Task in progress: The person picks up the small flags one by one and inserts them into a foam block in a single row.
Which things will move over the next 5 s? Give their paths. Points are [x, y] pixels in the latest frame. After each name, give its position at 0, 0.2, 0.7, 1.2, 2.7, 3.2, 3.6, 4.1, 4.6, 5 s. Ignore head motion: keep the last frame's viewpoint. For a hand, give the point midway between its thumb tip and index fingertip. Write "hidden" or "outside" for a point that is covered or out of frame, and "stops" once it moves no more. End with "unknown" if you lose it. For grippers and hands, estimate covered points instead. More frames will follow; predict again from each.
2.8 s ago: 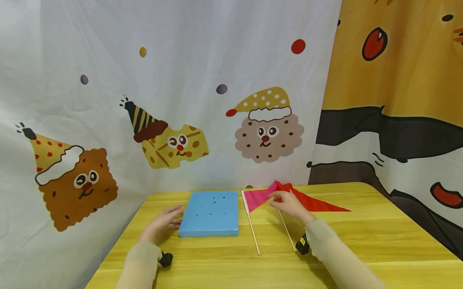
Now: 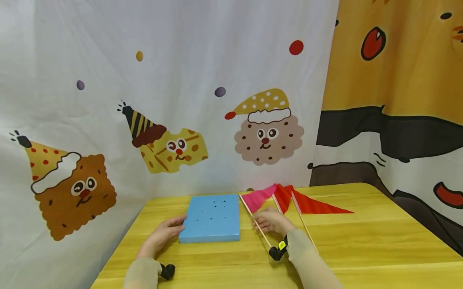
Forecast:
pink pennant flag on a stick: [254, 206] [254, 206] [255, 200] [253, 191] [235, 162] [226, 160] [220, 161] [215, 163] [212, 161] [207, 162]
right hand: [253, 219] [253, 219] [254, 208] [255, 199] [231, 181] [221, 180] [214, 181] [206, 184] [203, 185] [199, 187]

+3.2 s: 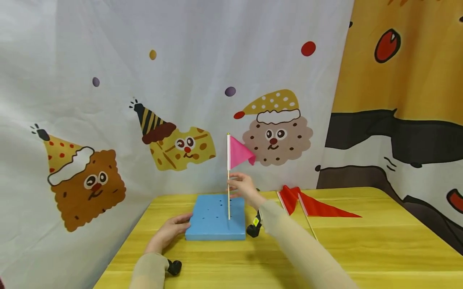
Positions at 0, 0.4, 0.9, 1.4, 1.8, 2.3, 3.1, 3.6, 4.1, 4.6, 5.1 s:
pink pennant flag on a stick: [234, 160] [228, 161] [223, 162] [220, 160] [215, 161] stops
right hand: [229, 179] [222, 180] [214, 182] [211, 183] [207, 186] [205, 189] [216, 189] [255, 190] [290, 203] [293, 218] [291, 222]

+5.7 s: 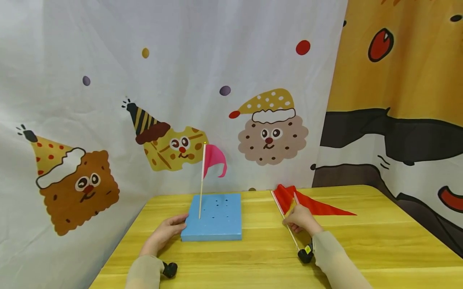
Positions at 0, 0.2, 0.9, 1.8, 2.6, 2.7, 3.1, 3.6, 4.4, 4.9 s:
red pennant flag on a stick: [283, 203] [282, 203] [280, 204] [279, 201] [275, 181] [274, 177] [270, 166] [261, 162] [233, 157] [221, 159]
right hand: [287, 225] [288, 225] [286, 219] [282, 213] [277, 195] [276, 191] [272, 182] [259, 181] [228, 178] [215, 180]

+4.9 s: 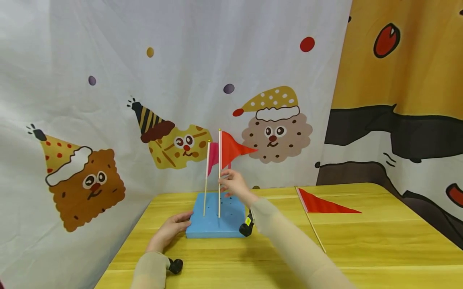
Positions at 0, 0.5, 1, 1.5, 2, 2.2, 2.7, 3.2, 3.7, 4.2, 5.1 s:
right hand: [219, 179] [219, 179] [217, 180] [217, 183] [218, 187] [217, 189] [218, 189] [231, 187] [256, 187] [291, 194] [315, 209]

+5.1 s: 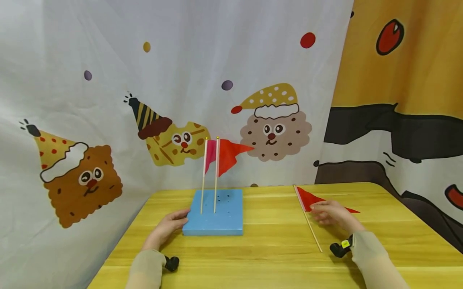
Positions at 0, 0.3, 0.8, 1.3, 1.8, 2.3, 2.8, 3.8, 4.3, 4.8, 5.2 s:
red pennant flag on a stick: [307, 202] [307, 202] [310, 203] [310, 203] [309, 204] [309, 203] [305, 196] [292, 174] [279, 169] [259, 163] [244, 160]
right hand: [312, 209] [312, 214] [310, 221] [312, 223] [311, 217] [308, 212] [307, 204] [299, 187] [283, 186] [261, 183] [245, 181]

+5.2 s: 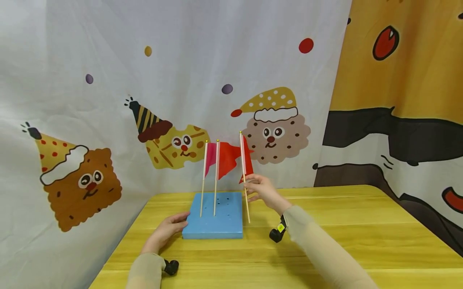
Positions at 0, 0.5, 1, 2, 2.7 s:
red pennant flag on a stick: [246, 161] [236, 161] [233, 161] [231, 165] [238, 165]
right hand: [245, 184] [232, 182] [229, 182] [228, 187] [231, 187]

